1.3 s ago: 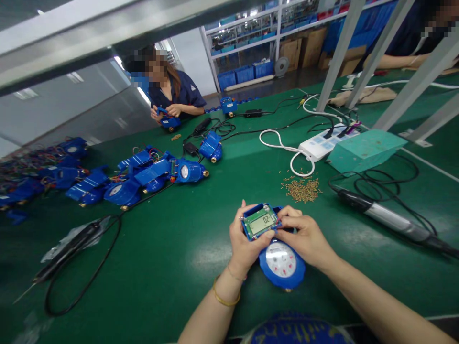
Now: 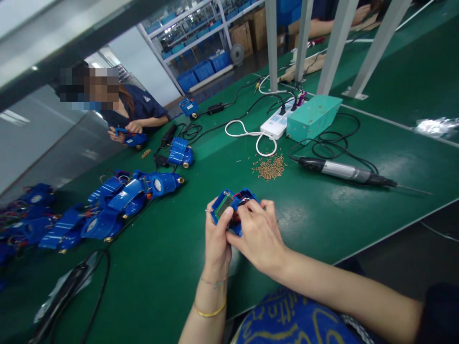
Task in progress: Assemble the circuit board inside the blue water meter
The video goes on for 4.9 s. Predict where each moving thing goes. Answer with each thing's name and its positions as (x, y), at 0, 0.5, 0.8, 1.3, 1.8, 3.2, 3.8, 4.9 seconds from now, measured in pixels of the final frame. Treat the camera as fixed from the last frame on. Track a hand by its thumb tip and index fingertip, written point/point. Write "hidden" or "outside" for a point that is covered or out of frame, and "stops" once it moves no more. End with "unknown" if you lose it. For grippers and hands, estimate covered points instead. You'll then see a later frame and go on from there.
blue water meter: (246, 212) (246, 221) (247, 224) (248, 225) (249, 229) (245, 232) (247, 228) (249, 225)
green LCD circuit board in blue tray: (223, 207) (225, 207) (224, 208) (224, 210) (227, 211) (229, 213) (231, 213) (227, 211)
left hand: (232, 206)/(223, 198) (235, 207)/(224, 198) (235, 209)/(224, 199) (233, 209)/(223, 200) (237, 213)/(225, 201) (239, 216)/(227, 203) stops
right hand: (226, 226)/(234, 221) (237, 218)/(235, 226) (238, 217)/(232, 226) (231, 222)/(235, 230) (244, 215)/(241, 220) (238, 220)/(250, 216) (243, 211)/(245, 211) (241, 211)/(241, 221)

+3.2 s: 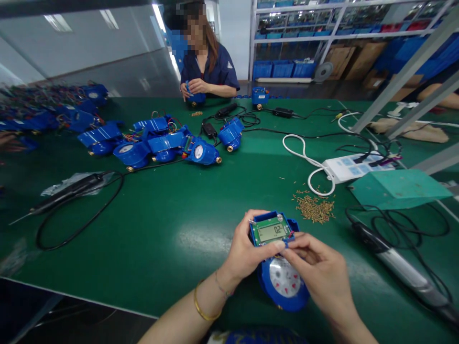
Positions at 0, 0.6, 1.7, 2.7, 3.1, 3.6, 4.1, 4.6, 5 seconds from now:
blue water meter: (282, 265) (284, 262) (288, 260) (290, 259) (288, 261) (287, 261) (281, 263) stops
right hand: (280, 247)/(292, 250) (286, 238)/(284, 239) (286, 238)/(279, 248) (297, 252)/(307, 239) (285, 255)/(292, 230) (304, 239)/(295, 237) (297, 238)/(297, 243) (295, 247)/(291, 245) (290, 258)/(290, 236)

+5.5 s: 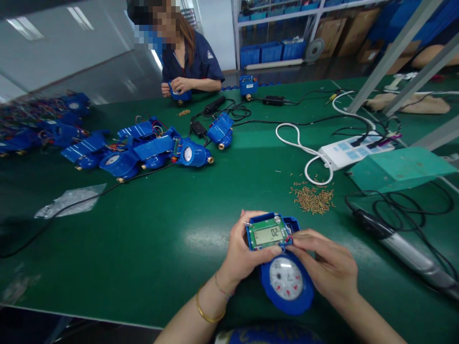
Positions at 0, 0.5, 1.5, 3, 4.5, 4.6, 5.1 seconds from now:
green LCD circuit board in blue tray: (267, 234) (273, 241) (280, 245) (282, 246) (288, 241) stops
left hand: (284, 252)/(269, 218) (289, 266)/(277, 224) (296, 277)/(283, 225) (299, 273)/(283, 224) (303, 266)/(288, 224) (301, 265)/(287, 224) (300, 260)/(289, 224)
right hand: (290, 243)/(288, 246) (292, 236)/(286, 241) (291, 240)/(289, 253) (294, 244)/(291, 259) (307, 260)/(304, 234) (306, 259)/(304, 234) (312, 259)/(312, 239)

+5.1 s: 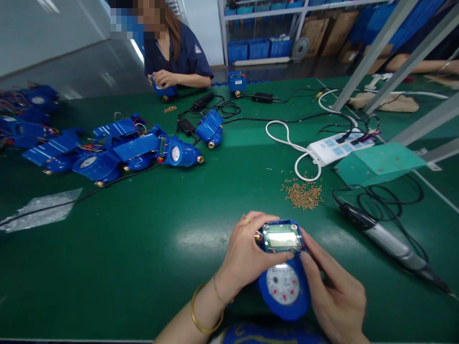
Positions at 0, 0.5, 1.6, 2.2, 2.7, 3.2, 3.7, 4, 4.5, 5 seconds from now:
left hand: (294, 258)/(282, 223) (288, 257)/(283, 222) (283, 261)/(277, 221) (289, 260)/(282, 221) (293, 259)/(285, 222) (286, 263)/(279, 226) (280, 260)/(272, 223) (287, 264)/(275, 226) (283, 260)/(271, 218) (281, 258)/(269, 217)
right hand: (305, 257)/(304, 236) (301, 252)/(298, 236) (306, 254)/(298, 236) (314, 263)/(301, 237) (312, 265)/(304, 236) (297, 263)/(300, 229) (310, 276)/(307, 263) (310, 278)/(298, 263) (302, 270)/(290, 254) (306, 269)/(295, 259)

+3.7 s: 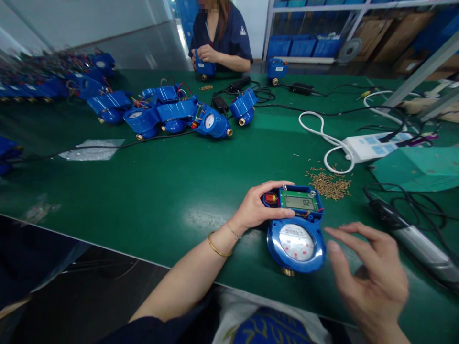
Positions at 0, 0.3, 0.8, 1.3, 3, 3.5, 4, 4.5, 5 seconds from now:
blue water meter: (294, 230) (298, 231) (297, 230) (297, 228) hidden hidden (300, 213) (301, 229) (300, 230)
right hand: (326, 239)/(325, 226) (325, 241)/(315, 225) (317, 233)/(307, 220) (322, 232)/(312, 222) unknown

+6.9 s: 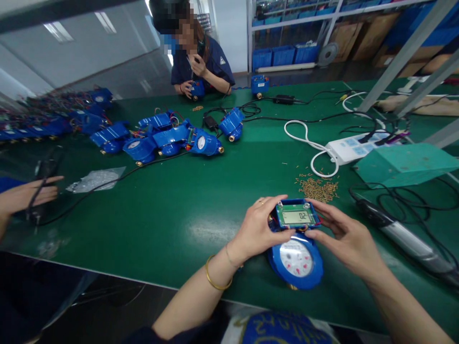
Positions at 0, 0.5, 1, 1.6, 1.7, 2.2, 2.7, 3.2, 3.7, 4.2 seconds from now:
blue water meter: (294, 245) (292, 245) (290, 245) (293, 246) (295, 248) stops
left hand: (296, 233)/(291, 198) (292, 228)/(291, 205) (288, 223)/(288, 206) (288, 231)/(289, 205) (291, 230)/(288, 207) (287, 225)/(290, 208) (293, 242)/(284, 201) (292, 234)/(286, 213) (299, 230)/(291, 210) (298, 229)/(293, 207)

